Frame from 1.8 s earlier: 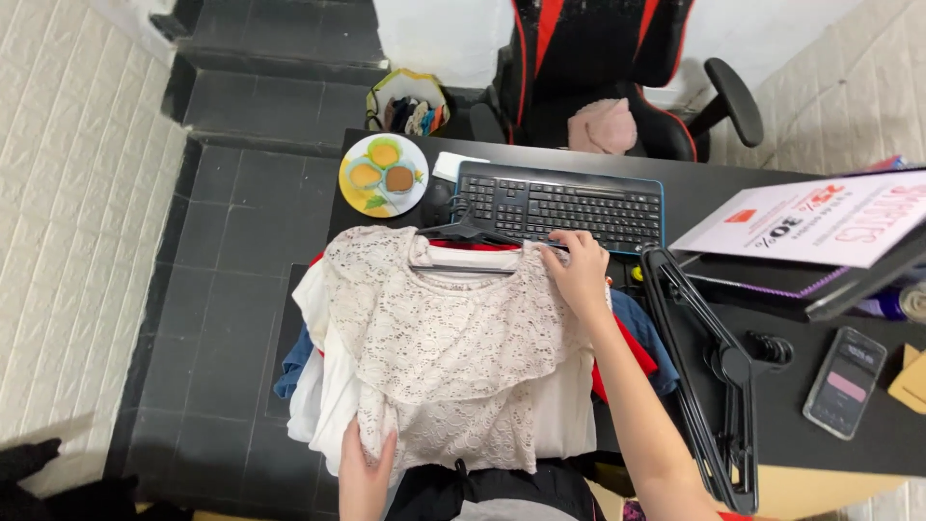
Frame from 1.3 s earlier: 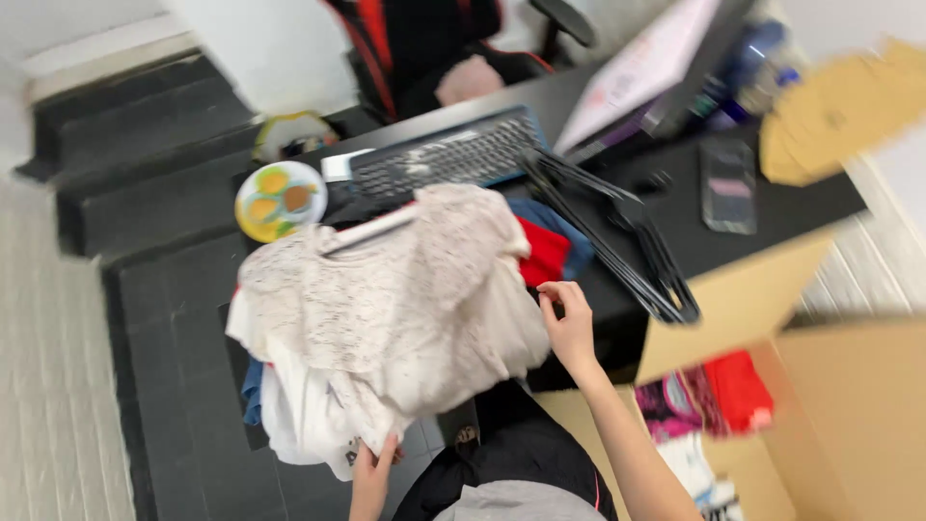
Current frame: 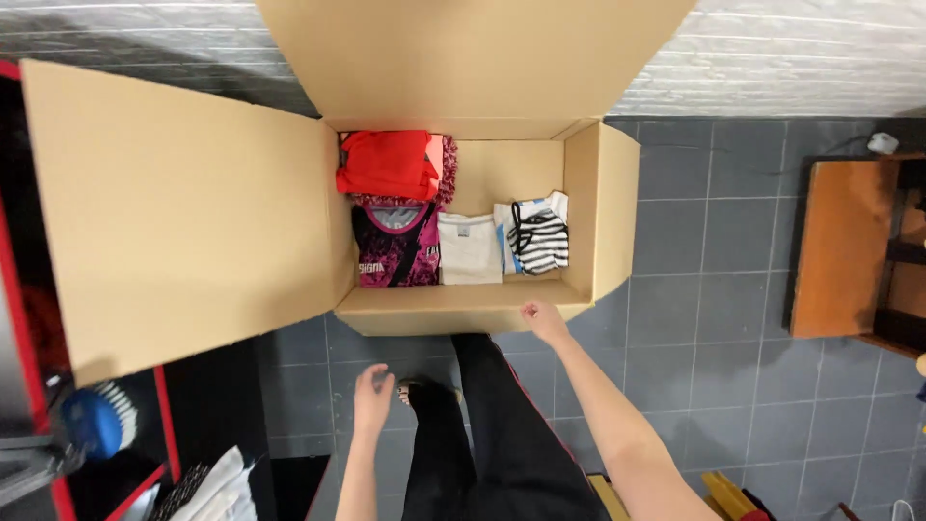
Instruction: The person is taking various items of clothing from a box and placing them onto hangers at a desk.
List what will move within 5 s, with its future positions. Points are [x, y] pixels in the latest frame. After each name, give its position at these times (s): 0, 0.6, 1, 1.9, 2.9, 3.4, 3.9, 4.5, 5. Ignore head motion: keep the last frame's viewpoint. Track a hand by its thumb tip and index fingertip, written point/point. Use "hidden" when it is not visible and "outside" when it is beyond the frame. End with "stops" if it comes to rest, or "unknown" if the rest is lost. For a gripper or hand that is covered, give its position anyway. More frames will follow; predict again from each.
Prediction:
white knit T-shirt: [469, 249] [469, 249] [468, 247] [404, 302] outside outside outside outside outside
left hand: [389, 374]/[387, 366] [388, 317]/[376, 307] [389, 310]/[381, 304] [416, 325]/[420, 326] outside outside outside outside outside
right hand: [521, 309]/[520, 313] [481, 235]/[481, 221] [486, 248]/[485, 225] [425, 367]/[431, 353] outside outside outside outside outside

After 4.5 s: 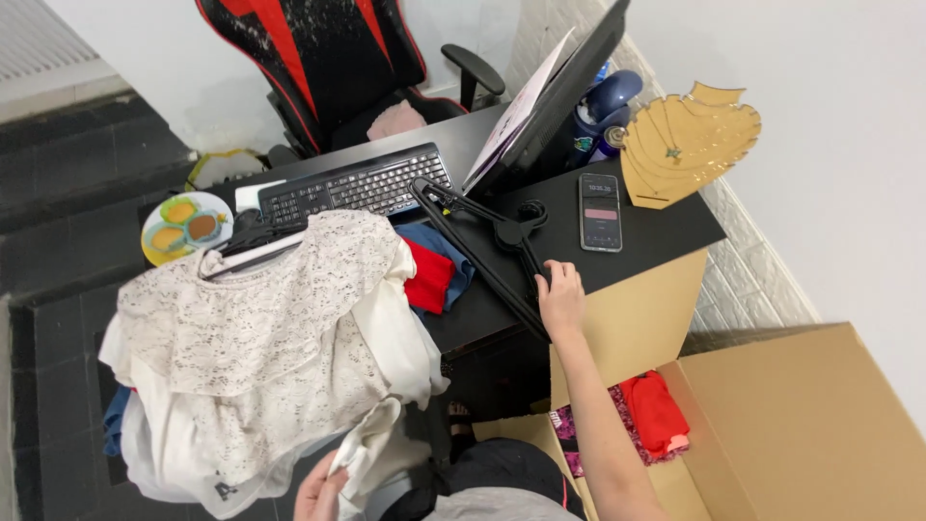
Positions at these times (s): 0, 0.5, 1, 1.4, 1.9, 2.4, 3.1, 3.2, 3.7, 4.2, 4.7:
white knit T-shirt: [379, 452] [371, 432] [298, 463] outside outside outside outside outside outside outside outside
black plastic hanger: [499, 246] [503, 245] [440, 347] [368, 447] [355, 520] outside outside outside outside outside outside
left hand: [346, 472]/[349, 445] [337, 440]/[343, 429] [238, 482]/[249, 458] outside outside outside outside outside outside outside outside
right hand: [538, 276]/[545, 267] [555, 269]/[551, 261] [531, 319]/[516, 317] [455, 381]/[440, 381] [441, 455]/[427, 460] outside outside outside outside outside outside

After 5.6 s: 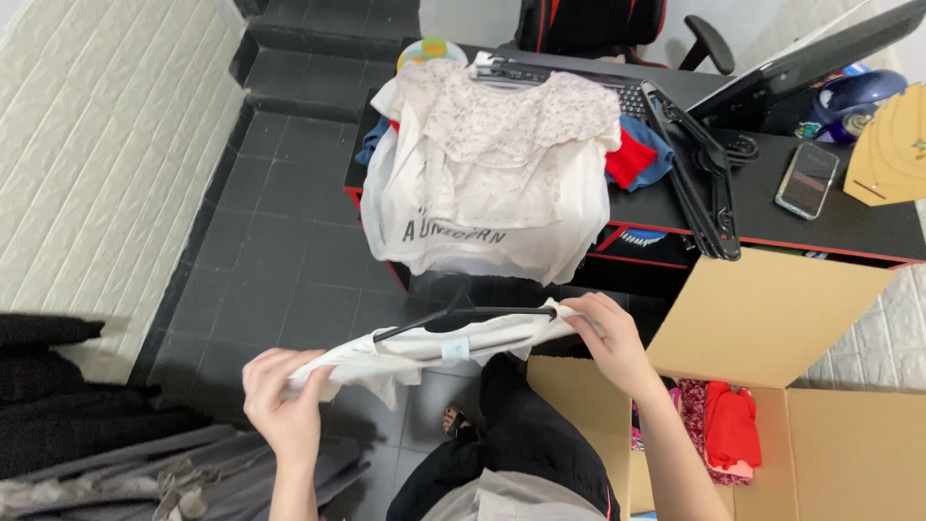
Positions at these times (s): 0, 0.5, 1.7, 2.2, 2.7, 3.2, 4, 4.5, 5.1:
white knit T-shirt: [427, 357] [426, 252] [483, 157] [478, 157] [472, 151] stops
black plastic hanger: [460, 318] [557, 166] [501, 71] stops
left hand: [326, 359]/[319, 355] [385, 319]/[385, 319] [407, 239]/[402, 254] [406, 243]/[403, 266] [440, 326]/[429, 331] [551, 350]/[534, 352] [625, 410]/[631, 401] [599, 418]/[598, 413] [626, 452]/[623, 452]
right hand: [573, 316]/[560, 308] [644, 195]/[634, 193] [577, 89]/[580, 83] [616, 277]/[611, 275] [568, 459]/[566, 456] [588, 520]/[579, 518] outside outside outside

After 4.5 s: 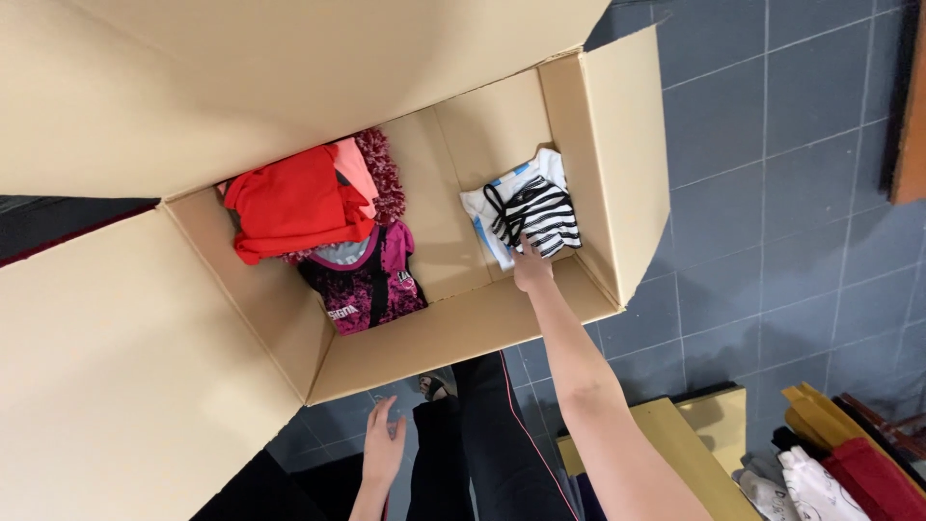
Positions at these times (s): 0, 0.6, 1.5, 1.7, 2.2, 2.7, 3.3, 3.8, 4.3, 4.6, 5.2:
black and white striped camisole: [538, 217] [492, 254] outside outside outside outside outside outside outside outside outside
left hand: [402, 416]/[396, 396] [424, 397]/[426, 385] outside outside outside outside outside outside outside outside outside
right hand: [530, 273]/[511, 247] [489, 276]/[505, 262] outside outside outside outside outside outside outside outside outside

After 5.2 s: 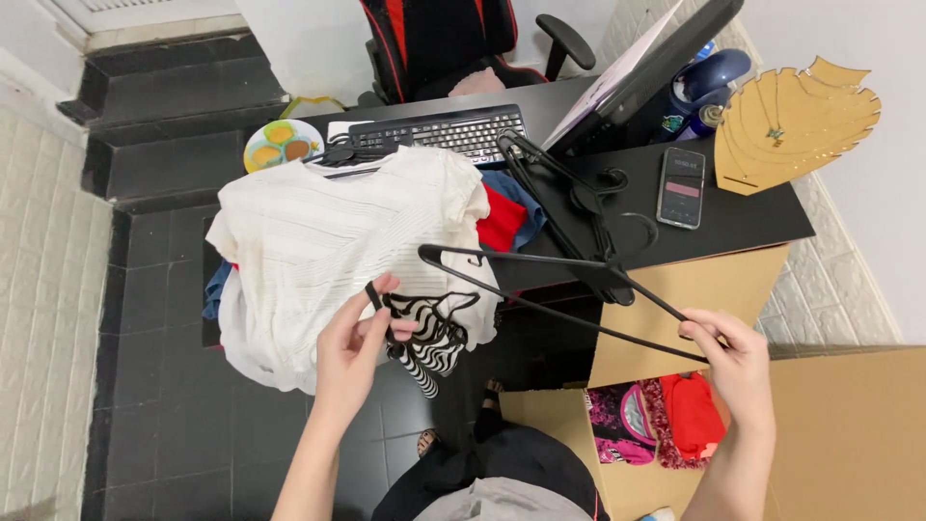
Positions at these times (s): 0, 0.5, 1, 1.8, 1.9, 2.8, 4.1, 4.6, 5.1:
black and white striped camisole: [427, 336] [381, 406] [384, 441] [469, 430] [481, 434] [398, 432] [369, 286] [371, 284] [369, 277]
black plastic hanger: [586, 289] [553, 381] [436, 410] [401, 424] [403, 421] [398, 395] [345, 148] [354, 169] [358, 167]
left hand: [384, 313]/[390, 278] [364, 390]/[383, 352] [344, 436]/[351, 416] [308, 463]/[330, 433] [312, 457]/[335, 425] [224, 419]/[189, 447] [270, 321]/[270, 333] [274, 319]/[266, 317] [374, 353]/[382, 349]
right hand: [686, 327]/[679, 317] [680, 373]/[676, 369] [637, 402]/[662, 402] [611, 407]/[602, 412] [602, 406]/[597, 409] [555, 415]/[547, 413] [425, 123]/[416, 119] [429, 144]/[429, 141] [532, 282]/[524, 277]

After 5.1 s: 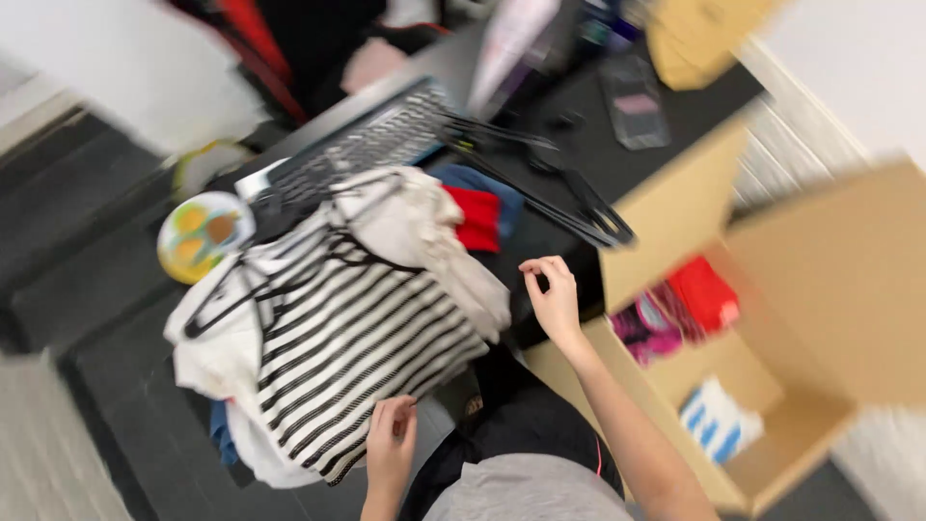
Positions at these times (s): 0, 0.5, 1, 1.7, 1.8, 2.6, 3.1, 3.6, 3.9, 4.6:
blue and white striped shirt: [719, 421] [719, 421] [719, 421] [719, 421] [719, 421] [723, 424] [800, 400] [802, 370] [771, 416] outside
left hand: [411, 412]/[416, 404] [439, 458]/[439, 454] [485, 433]/[481, 432] [648, 377]/[648, 368] [652, 377]/[649, 372] [646, 391]/[643, 388] [803, 413]/[750, 381] [813, 372]/[791, 367] [791, 410]/[767, 421] [504, 498]/[519, 490]
right hand: [531, 272]/[521, 270] [630, 475]/[625, 471] [657, 517]/[652, 511] [725, 458]/[714, 452] [720, 455]/[709, 449] [677, 420]/[679, 422] [751, 397]/[761, 393] [790, 371]/[804, 356] [736, 383]/[724, 365] [730, 451]/[716, 447]

